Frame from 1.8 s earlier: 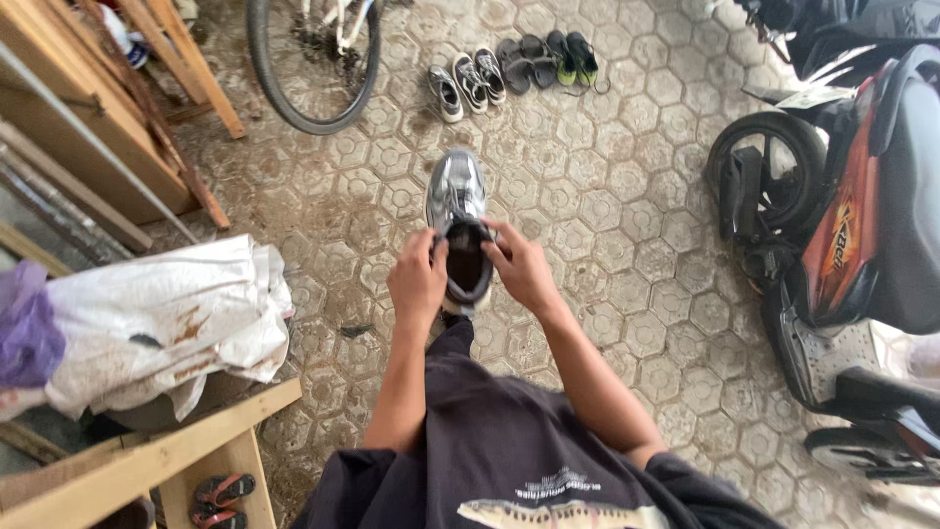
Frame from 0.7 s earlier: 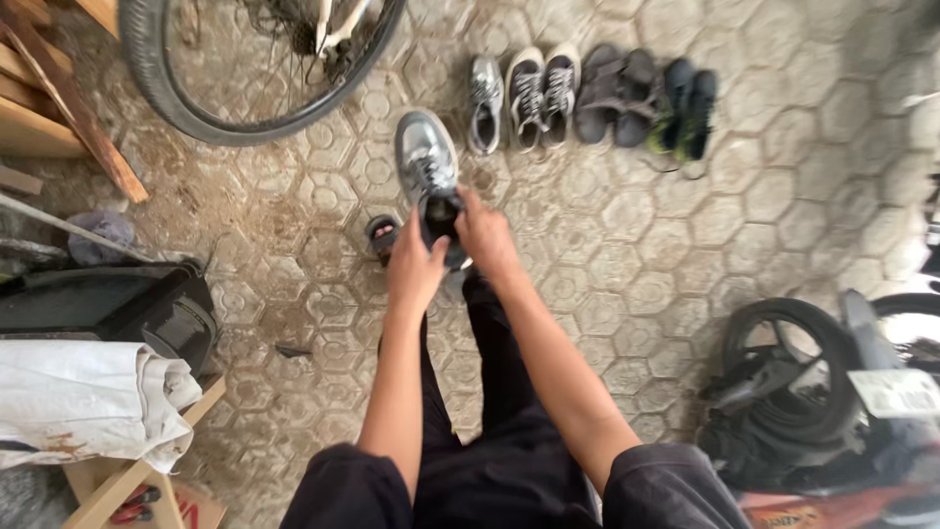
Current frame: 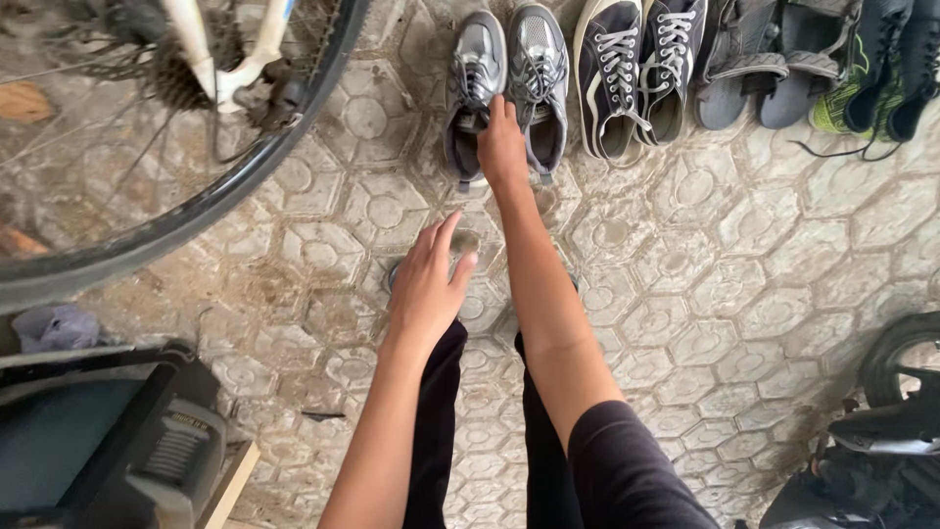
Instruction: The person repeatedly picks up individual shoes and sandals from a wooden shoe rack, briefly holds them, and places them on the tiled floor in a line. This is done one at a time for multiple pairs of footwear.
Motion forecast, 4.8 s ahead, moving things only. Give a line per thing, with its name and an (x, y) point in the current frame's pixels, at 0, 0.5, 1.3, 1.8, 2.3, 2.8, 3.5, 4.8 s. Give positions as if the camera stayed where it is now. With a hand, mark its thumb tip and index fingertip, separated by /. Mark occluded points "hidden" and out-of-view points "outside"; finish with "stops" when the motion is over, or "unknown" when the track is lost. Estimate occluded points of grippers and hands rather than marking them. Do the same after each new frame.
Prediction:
silver-gray sneaker: (474, 96) (422, 87) (422, 87) (422, 87) hidden hidden hidden hidden
left hand: (471, 256)/(453, 210) (466, 243)/(447, 196) outside outside outside outside outside outside
right hand: (491, 131)/(495, 100) (450, 166)/(461, 126) (257, 513)/(208, 495) outside outside outside outside outside

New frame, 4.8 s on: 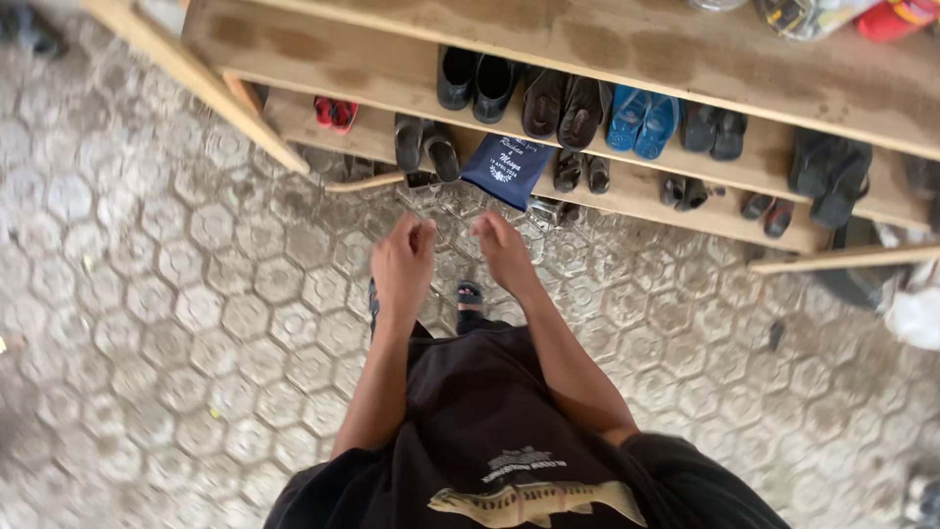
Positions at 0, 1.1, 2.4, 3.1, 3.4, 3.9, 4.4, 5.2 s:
black leather dress shoe: (495, 85) (487, 119) (699, 398) outside outside outside outside outside
left hand: (431, 225)/(422, 237) (387, 137)/(395, 113) (643, 379)/(652, 376) outside outside outside outside outside
right hand: (481, 225)/(476, 230) (492, 98)/(496, 120) (653, 426)/(740, 486) outside outside outside outside outside

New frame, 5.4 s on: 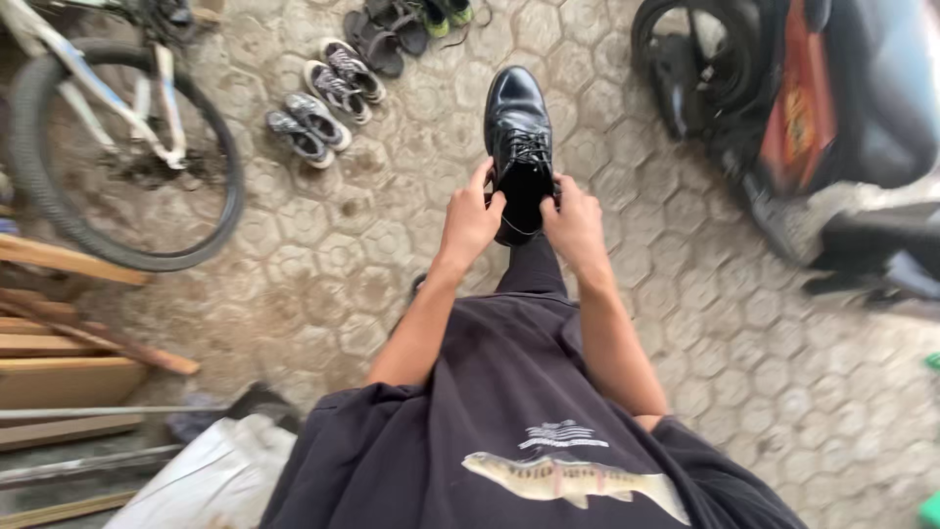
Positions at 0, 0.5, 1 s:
black leather dress shoe: (519, 154) (568, 12) (549, 29)
left hand: (501, 195)/(491, 160) (579, 49)/(557, 24) (574, 29)/(555, 14)
right hand: (548, 199)/(553, 175) (592, 51)/(594, 39) (570, 43)/(569, 26)

